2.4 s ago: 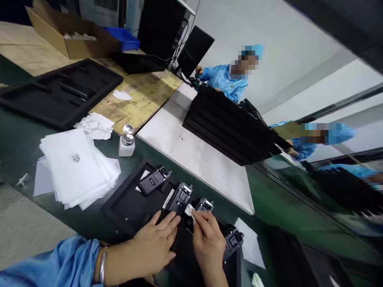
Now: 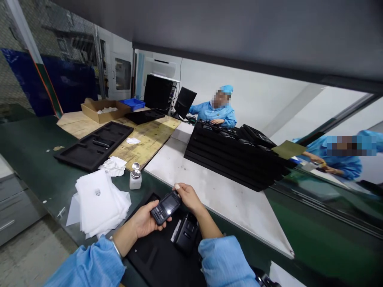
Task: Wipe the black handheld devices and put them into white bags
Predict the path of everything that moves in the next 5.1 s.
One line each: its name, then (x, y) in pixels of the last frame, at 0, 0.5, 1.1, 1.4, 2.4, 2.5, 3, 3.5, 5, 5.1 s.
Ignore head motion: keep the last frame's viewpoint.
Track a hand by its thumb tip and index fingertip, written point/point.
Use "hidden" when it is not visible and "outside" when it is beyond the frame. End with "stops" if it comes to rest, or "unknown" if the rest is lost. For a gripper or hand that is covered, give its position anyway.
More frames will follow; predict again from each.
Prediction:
black handheld device: (166, 207) (163, 201) stops
black handheld device: (187, 233) (187, 233) (190, 226) (190, 217) (185, 220) stops
black handheld device: (214, 248) (216, 249) (217, 250) (223, 239) (218, 245) stops
black handheld device: (267, 281) (267, 281) (267, 281) (267, 281) (261, 286) outside (259, 270) (256, 281) stops
crumpled white wiping cloth: outside outside outside outside outside outside outside outside (244, 253) (247, 265)
left hand: (158, 198)/(168, 209) (155, 217)/(152, 202) (190, 242)/(185, 210) (186, 215)/(190, 222) outside/(215, 271) outside/(216, 269) (201, 283)/(217, 268) outside outside outside
right hand: (176, 183)/(174, 190) (181, 182)/(183, 187) (209, 255)/(228, 247) (234, 257)/(225, 250) (245, 285)/outside outside outside outside (280, 276)/(259, 262) (276, 280)/(256, 265)

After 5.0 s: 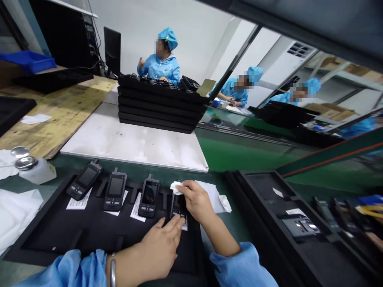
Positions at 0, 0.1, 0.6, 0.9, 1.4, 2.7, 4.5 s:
crumpled white wiping cloth: (177, 187) (179, 194) (140, 201) (141, 206) (154, 185) (105, 191) hidden
left hand: (181, 254)/(184, 228) (182, 255)/(184, 228) (158, 253)/(155, 222) (158, 252)/(154, 225) (154, 249)/(153, 224) (120, 247)/(121, 218) (31, 222)/(50, 215)
right hand: (190, 193)/(178, 191) (187, 197)/(176, 194) (155, 202)/(145, 197) (154, 199)/(145, 194) (155, 195)/(146, 191) (115, 190)/(106, 186) (124, 187)/(119, 167)

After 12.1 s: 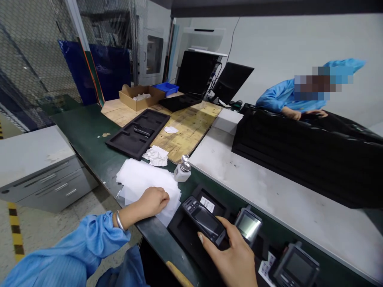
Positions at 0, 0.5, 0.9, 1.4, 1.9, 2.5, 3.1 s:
black handheld device: (205, 221) (190, 216) (190, 226) (210, 228) (234, 234) (217, 217) hidden
white bag with recycling mark: (152, 190) (153, 194) (159, 199) (175, 207) (236, 238) (229, 230) (215, 219)
left hand: (166, 201)/(167, 204) (172, 208)/(173, 209) (180, 210)/(184, 211) (201, 222)/(204, 223) (221, 234)/(240, 201) (226, 239)/(211, 183) (235, 196)/(233, 182)
right hand: (204, 231)/(215, 219) (191, 226)/(198, 210) (194, 233)/(200, 212) (208, 239)/(217, 215) (232, 250)/(243, 210) (236, 220)/(231, 229) (274, 240)/(250, 206)

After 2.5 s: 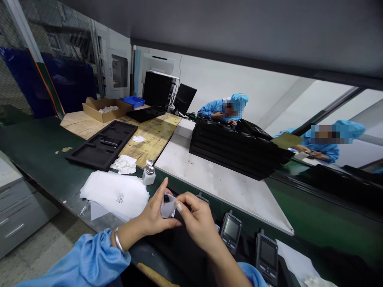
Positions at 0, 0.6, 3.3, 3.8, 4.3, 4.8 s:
black handheld device: (202, 199) (202, 199) hidden (161, 208) (155, 204) (155, 203)
white bag with recycling mark: (168, 207) (173, 210) (180, 194) stops
left hand: (179, 221)/(165, 179) (189, 188)/(187, 177) (137, 205)/(137, 208) (139, 207)/(138, 211) (138, 206)/(137, 210) (137, 210)/(136, 214)
right hand: (178, 201)/(177, 210) (216, 214)/(200, 193) unknown

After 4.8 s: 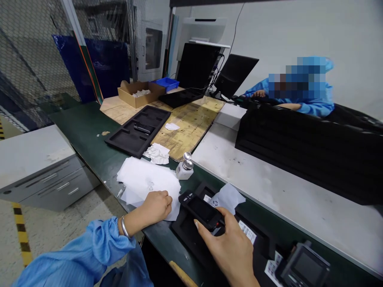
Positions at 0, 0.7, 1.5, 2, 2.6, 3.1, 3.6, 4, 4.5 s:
black handheld device: (202, 211) (205, 215) (203, 215) (196, 217) (195, 220) (206, 225) (215, 218) hidden hidden
white bag with recycling mark: (150, 183) (151, 188) (149, 190) (149, 194) (160, 202) (189, 217) (215, 220) (278, 245) (270, 241)
left hand: (170, 204)/(168, 207) (166, 200)/(169, 203) (170, 199)/(171, 202) (171, 197)/(173, 203) (181, 205)/(182, 210) (190, 237)/(208, 210) (225, 230)/(220, 183) (282, 246)/(277, 199) (251, 253)/(259, 223)
right hand: (201, 218)/(216, 209) (203, 221)/(217, 212) (201, 221)/(215, 211) (195, 227)/(206, 214) (189, 226)/(198, 210) (198, 230)/(207, 209) (229, 247)/(232, 223) (300, 255)/(286, 254) outside

